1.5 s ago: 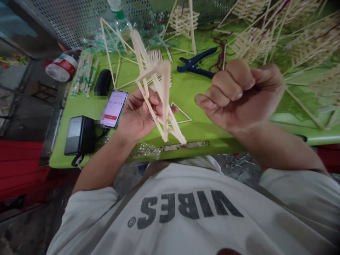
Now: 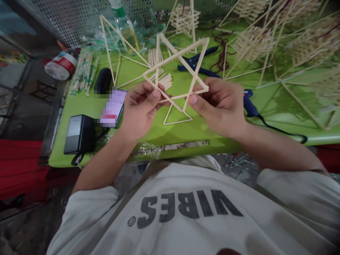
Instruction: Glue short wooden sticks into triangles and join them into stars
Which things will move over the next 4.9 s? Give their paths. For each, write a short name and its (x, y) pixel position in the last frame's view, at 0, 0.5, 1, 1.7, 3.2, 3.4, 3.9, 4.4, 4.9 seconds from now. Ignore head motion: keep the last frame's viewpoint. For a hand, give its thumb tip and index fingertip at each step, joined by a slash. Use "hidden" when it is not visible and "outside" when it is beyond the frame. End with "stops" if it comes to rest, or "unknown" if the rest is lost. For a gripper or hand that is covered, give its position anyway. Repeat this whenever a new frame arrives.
six-pointed wooden stick star: (175, 74) (177, 69) (169, 64) (175, 70) (156, 57) (157, 58) (161, 62) (165, 63) (165, 64)
left hand: (162, 86)/(159, 92) (164, 93)/(163, 93) (162, 88)/(159, 91) (166, 91)/(163, 97) (152, 78)/(149, 88) (153, 77)/(148, 89) (158, 84)/(155, 89) (162, 87)/(157, 91) (162, 88)/(158, 91)
right hand: (187, 99)/(195, 103) (194, 86)/(203, 94) (188, 93)/(185, 99) (193, 101)/(191, 105) (288, 4)/(278, 32) (210, 74)/(204, 65) (211, 68)/(206, 55) (207, 68)/(219, 71) (200, 75)/(205, 65)

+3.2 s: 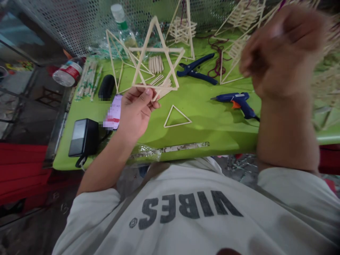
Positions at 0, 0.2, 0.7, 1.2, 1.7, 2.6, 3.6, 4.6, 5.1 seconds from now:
six-pointed wooden stick star: (156, 65) (157, 66) (161, 70) (165, 71) (165, 72) (167, 73) (181, 83) (186, 75) (199, 57)
left hand: (153, 84)/(150, 93) (154, 83)/(149, 94) (159, 89)/(155, 94) (162, 92)/(158, 95) (163, 93)/(158, 96) (163, 93)/(158, 97) (160, 91)/(157, 92) (130, 81)/(134, 93) (169, 98)/(173, 80)
right hand: (270, 20)/(266, 42) (208, 79)/(202, 71) (209, 73)/(203, 62) (205, 74)/(216, 76) (198, 80)/(203, 71) (206, 65)/(201, 66) (188, 98)/(190, 98) (193, 84)/(197, 88) (215, 59)/(216, 71)

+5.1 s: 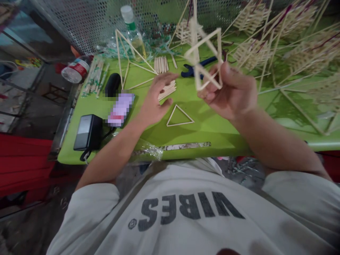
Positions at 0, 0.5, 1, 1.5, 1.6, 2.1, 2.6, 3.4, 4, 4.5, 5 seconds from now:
six-pointed wooden stick star: (204, 58) (258, 79) (249, 85) (244, 93) (238, 95) (244, 94) (238, 97) (238, 99) (230, 96) (231, 96) (216, 83)
left hand: (173, 97)/(177, 80) (195, 116)/(194, 107) (191, 126)/(188, 112) (194, 128)/(189, 116) (191, 127)/(187, 116) (189, 123)/(189, 115) (193, 129)/(188, 116) (195, 132)/(187, 117) (196, 131)/(189, 116) (197, 131)/(186, 123) (185, 109)/(185, 103)
right hand: (219, 60)/(220, 72) (239, 56)/(220, 94) (221, 66)/(226, 98) (211, 81)/(226, 98) (209, 82)/(225, 98) (215, 80)/(228, 99) (204, 84)/(225, 99) (207, 82)/(226, 99) (198, 83)/(220, 104) (207, 88)/(220, 105) (235, 49)/(221, 92)

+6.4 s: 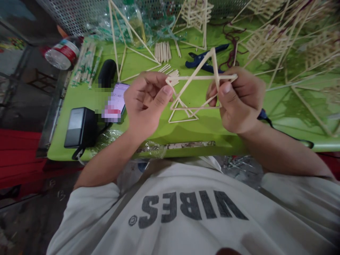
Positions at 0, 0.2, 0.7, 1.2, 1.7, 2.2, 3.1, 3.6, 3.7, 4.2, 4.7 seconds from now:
six-pointed wooden stick star: (200, 88) (197, 90) (196, 92) (191, 107) (192, 112) (194, 103) (183, 81) (183, 82) (183, 82) (180, 80) (178, 74)
left hand: (168, 97)/(169, 83) (165, 92)/(165, 84) (167, 94)/(168, 79) (178, 92)/(172, 92) (179, 92)/(172, 100) (187, 104)/(182, 104) (184, 91)/(177, 100) (187, 93)/(177, 101) (186, 92)/(177, 100) (181, 89)/(174, 99) (178, 84)/(173, 92)
right hand: (216, 84)/(210, 97) (214, 87)/(207, 97) (212, 85)/(208, 99) (194, 116)/(203, 113) (201, 102)/(205, 115) (203, 84)/(204, 104) (220, 69)/(215, 80) (211, 73)/(216, 86) (215, 67)/(217, 82) (217, 57)/(227, 55) (211, 77)/(205, 80)

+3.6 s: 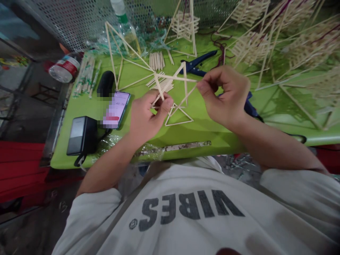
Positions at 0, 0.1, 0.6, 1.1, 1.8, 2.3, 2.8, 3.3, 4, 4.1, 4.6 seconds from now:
six-pointed wooden stick star: (174, 89) (174, 89) (171, 87) (169, 82) (179, 87) (182, 103) (190, 114) (191, 114) (169, 94) (168, 93) (135, 67)
left hand: (177, 98)/(171, 105) (176, 97)/(170, 105) (172, 94)/(167, 104) (168, 91)/(166, 98) (178, 101)/(174, 102) (180, 112)/(179, 114) (187, 124)/(181, 127) (187, 122)/(187, 121) (167, 94)/(170, 96) (164, 92)/(169, 95) (79, 58)/(99, 64)
right hand: (197, 79)/(205, 90) (200, 74)/(205, 86) (203, 64)/(212, 62) (197, 83)/(194, 85) (202, 84)/(199, 82) (194, 101)/(189, 80) (194, 105)/(189, 102) (219, 82)/(209, 84) (187, 99)/(199, 98) (186, 98)/(198, 97) (154, 69)/(168, 74)

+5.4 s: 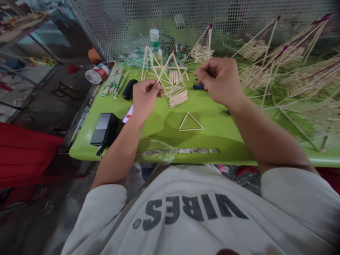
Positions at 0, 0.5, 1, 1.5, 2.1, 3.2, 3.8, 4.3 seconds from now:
six-pointed wooden stick star: (172, 75) (169, 94) (171, 100) (174, 106) stops
left hand: (162, 81)/(162, 87) (162, 94)/(158, 99) unknown
right hand: (189, 71)/(197, 83) (199, 130)/(198, 132) (197, 130)/(199, 133) (197, 130)/(197, 132) (206, 133)/(206, 132) (207, 129)/(204, 133) (201, 125)/(205, 125) (201, 122)/(204, 121)

